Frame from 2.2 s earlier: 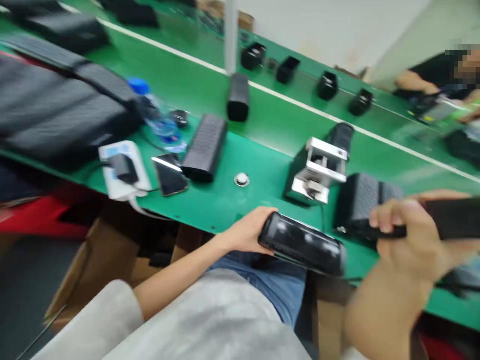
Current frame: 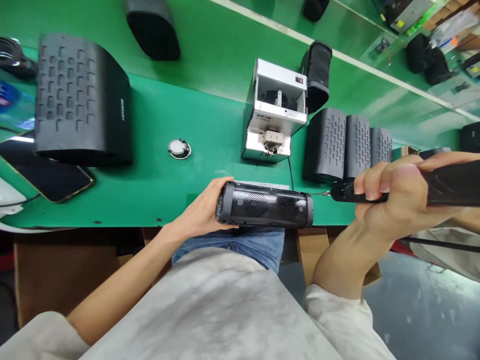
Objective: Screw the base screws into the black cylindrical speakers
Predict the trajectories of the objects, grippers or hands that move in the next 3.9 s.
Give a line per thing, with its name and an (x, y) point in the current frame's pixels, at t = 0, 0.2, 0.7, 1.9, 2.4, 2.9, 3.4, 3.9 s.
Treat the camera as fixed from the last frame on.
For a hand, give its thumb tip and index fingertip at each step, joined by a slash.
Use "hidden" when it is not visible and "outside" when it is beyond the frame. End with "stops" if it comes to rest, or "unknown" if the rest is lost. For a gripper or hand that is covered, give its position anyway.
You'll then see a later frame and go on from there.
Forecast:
black corded electric screwdriver: (420, 187) (433, 182) outside hidden (223, 335) hidden outside outside
right hand: (396, 172)/(428, 167) (395, 171)/(425, 164) (450, 22)/(473, 22) unknown

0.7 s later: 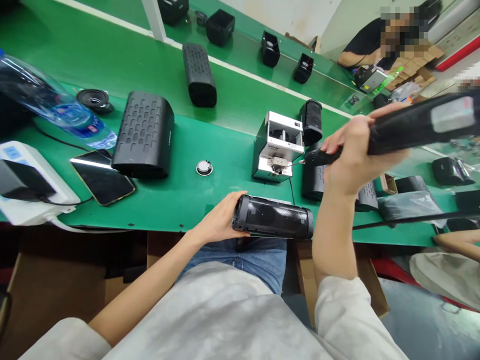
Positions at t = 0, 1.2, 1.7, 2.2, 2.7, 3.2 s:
black corded electric screwdriver: (390, 130) hidden (276, 245) (329, 227) (385, 110) (375, 115)

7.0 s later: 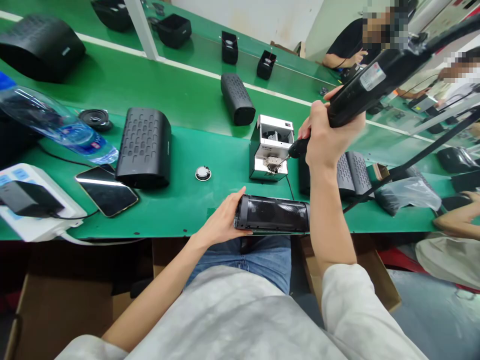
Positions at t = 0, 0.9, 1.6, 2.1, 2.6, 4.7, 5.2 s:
black corded electric screwdriver: (353, 100) hidden hidden (383, 221) (360, 114) (400, 239) (356, 226)
black cylindrical speaker: (273, 215) (273, 214) (275, 214) (274, 215) (274, 214) (275, 215) (230, 246)
left hand: (250, 232)/(246, 186) (253, 233)/(245, 186) (252, 234)/(249, 190) (251, 233)/(248, 189) (251, 233)/(247, 187) (250, 233)/(246, 191) (203, 268)/(196, 212)

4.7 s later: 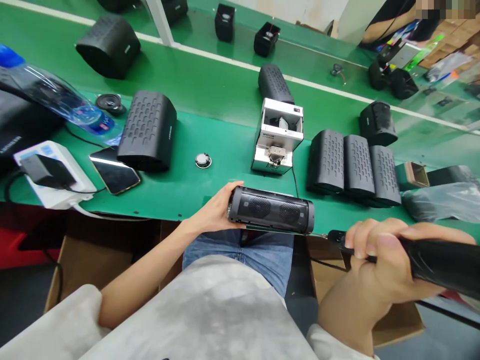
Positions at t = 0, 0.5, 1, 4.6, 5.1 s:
black corded electric screwdriver: (420, 260) (365, 233) (347, 224) (379, 264) hidden
black cylindrical speaker: (271, 210) (218, 236) (224, 71) (247, 85) (247, 85)
black cylindrical speaker: (148, 130) (148, 130) (148, 130) (212, 175) (278, 202)
left hand: (244, 226)/(242, 181) (185, 254)/(187, 197) (236, 87)/(203, 68) (205, 202)/(197, 160) (261, 202)/(275, 193)

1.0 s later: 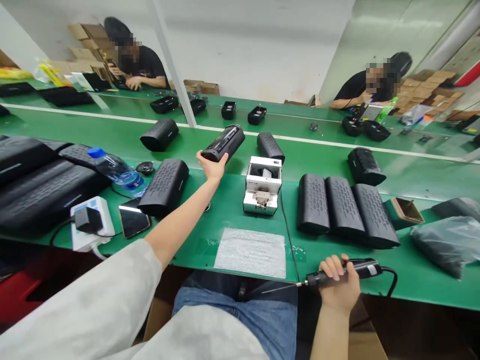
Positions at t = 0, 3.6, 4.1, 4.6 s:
black corded electric screwdriver: (345, 272) (380, 325) hidden hidden
black cylindrical speaker: (224, 144) (238, 152) stops
black cylindrical speaker: (164, 187) (205, 218) (265, 244) (254, 250)
left hand: (231, 153)/(210, 144) (196, 245)/(196, 208) (250, 245)/(263, 236) (233, 271)/(232, 219)
right hand: (357, 263)/(342, 261) (387, 321)/(375, 308) unknown

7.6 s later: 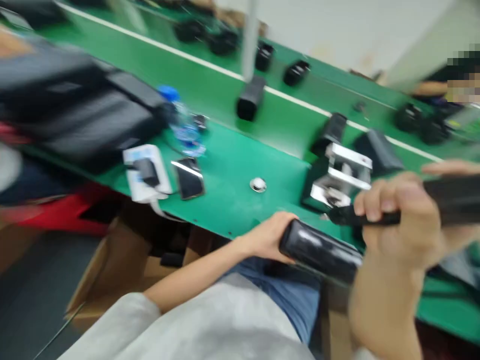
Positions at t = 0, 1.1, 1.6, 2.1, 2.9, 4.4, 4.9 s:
black corded electric screwdriver: (424, 205) (479, 191) hidden hidden outside outside outside
black cylindrical speaker: (324, 252) (325, 253) (325, 253) (312, 252) (323, 254) (309, 252) (305, 248)
left hand: (297, 269)/(302, 225) (296, 263)/(301, 220) (295, 264)/(301, 221) (289, 254)/(296, 220) (292, 260)/(298, 219) (289, 250)/(293, 217) (290, 247)/(289, 214)
right hand: (418, 183)/(444, 171) (457, 173)/(474, 172) unknown

